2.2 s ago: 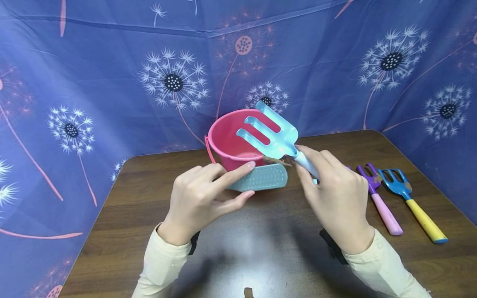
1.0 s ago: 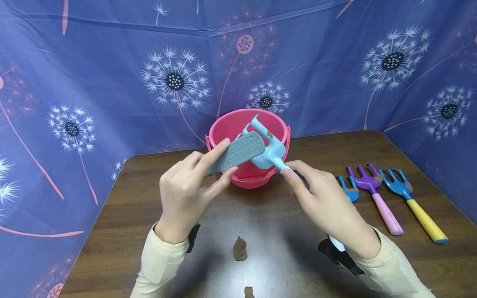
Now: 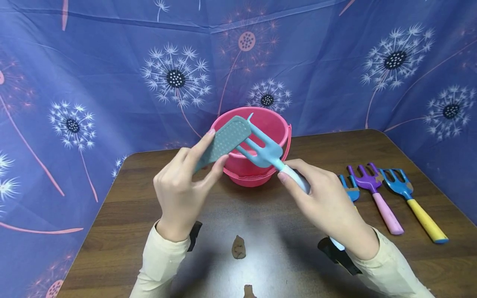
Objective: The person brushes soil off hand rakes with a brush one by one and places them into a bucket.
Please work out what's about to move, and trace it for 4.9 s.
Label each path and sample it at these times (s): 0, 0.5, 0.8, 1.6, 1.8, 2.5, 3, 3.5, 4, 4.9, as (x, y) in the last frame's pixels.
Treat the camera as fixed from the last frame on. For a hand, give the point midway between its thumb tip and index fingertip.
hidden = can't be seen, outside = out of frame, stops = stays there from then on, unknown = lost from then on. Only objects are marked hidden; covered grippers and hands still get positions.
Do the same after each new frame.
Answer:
gray-teal scrub brush: (225, 142) (241, 148) (265, 171) (225, 141) (254, 154) (210, 133) (225, 137) (210, 132) (260, 157) (210, 132)
light blue hand rake: (277, 163) (275, 166) (284, 155) (274, 166) (273, 166) (268, 171) (268, 171) (270, 168) (273, 168) (277, 159)
left hand: (224, 145) (239, 152) (264, 174) (226, 146) (251, 160) (209, 137) (224, 144) (210, 140) (258, 163) (209, 140)
right hand: (284, 173) (281, 175) (287, 171) (281, 181) (279, 179) (278, 184) (277, 183) (278, 181) (278, 178) (286, 173)

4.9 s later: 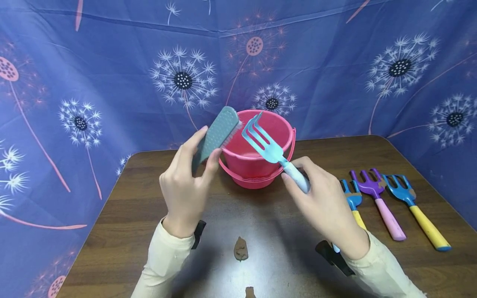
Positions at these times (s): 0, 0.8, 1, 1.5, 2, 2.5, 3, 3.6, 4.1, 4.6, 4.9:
gray-teal scrub brush: (218, 132) (265, 156) (264, 154) (240, 141) (236, 138) (227, 131) (227, 131) (230, 133) (231, 135) (235, 139) (235, 139)
light blue hand rake: (282, 161) (279, 165) (278, 165) (268, 169) (268, 168) (266, 146) hidden hidden (260, 151) stops
left hand: (217, 140) (266, 164) (263, 163) (241, 150) (236, 147) (227, 139) (227, 139) (228, 140) (229, 141) stops
right hand: (291, 175) (288, 174) (286, 175) (279, 180) (280, 179) (284, 156) (269, 152) (257, 154) (278, 153) (328, 213) (336, 226)

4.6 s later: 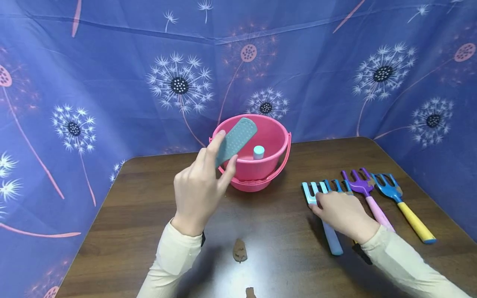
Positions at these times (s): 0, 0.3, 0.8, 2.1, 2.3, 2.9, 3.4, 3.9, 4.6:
gray-teal scrub brush: (235, 140) (235, 140) (235, 140) (237, 141) (237, 141) (236, 140) (250, 149) (240, 143) (242, 144)
light blue hand rake: (317, 202) (317, 202) (323, 213) (320, 195) (320, 189) (288, 174) (272, 155) (273, 152) (272, 156)
left hand: (232, 145) (230, 145) (230, 145) (232, 147) (232, 146) (231, 148) (244, 156) (236, 151) (238, 151)
right hand: (322, 211) (330, 223) (329, 222) (322, 202) (326, 195) (294, 184) (274, 164) (274, 164) (274, 168)

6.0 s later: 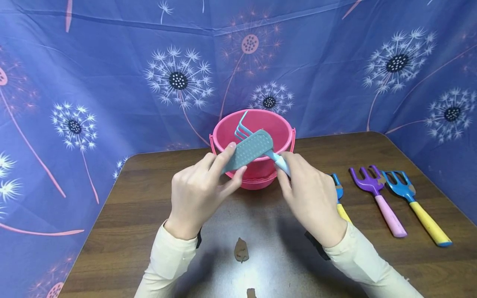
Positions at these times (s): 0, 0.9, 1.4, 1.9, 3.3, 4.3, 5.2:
gray-teal scrub brush: (248, 150) (247, 149) (254, 162) (241, 146) (241, 147) (243, 149) (246, 154)
left hand: (241, 157) (243, 158) (250, 168) (237, 155) (237, 154) (238, 156) (241, 161)
right hand: (284, 168) (275, 171) (281, 168) (279, 171) (289, 159) (288, 160) (286, 164)

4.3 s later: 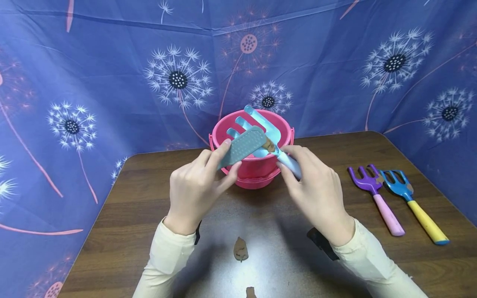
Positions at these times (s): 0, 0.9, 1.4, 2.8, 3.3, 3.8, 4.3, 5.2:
gray-teal scrub brush: (241, 146) (244, 151) (249, 153) (243, 145) (241, 144) (247, 152) (250, 152) (243, 148)
light blue hand rake: (277, 151) (276, 155) (270, 161) (267, 151) (273, 150) (280, 144) (281, 143) (276, 146)
left hand: (237, 153) (240, 157) (246, 159) (241, 150) (237, 151) (245, 158) (244, 158) (240, 155)
right hand: (287, 157) (284, 161) (277, 166) (274, 157) (281, 157) (288, 151) (290, 149) (285, 153)

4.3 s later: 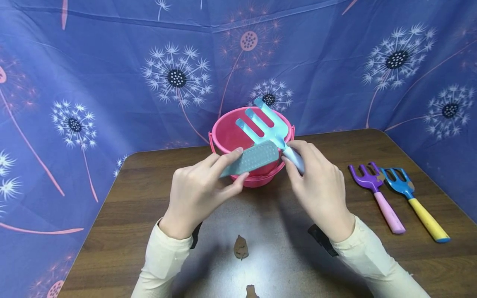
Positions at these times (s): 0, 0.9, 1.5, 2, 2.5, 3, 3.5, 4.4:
gray-teal scrub brush: (253, 157) (245, 152) (246, 157) (255, 158) (256, 154) (251, 156) (258, 156) (248, 149)
light blue hand rake: (283, 147) (278, 150) (280, 146) (281, 148) (279, 154) (286, 143) (281, 158) (272, 158)
right hand: (292, 152) (287, 156) (285, 155) (287, 155) (284, 159) (293, 150) (282, 159) (273, 175)

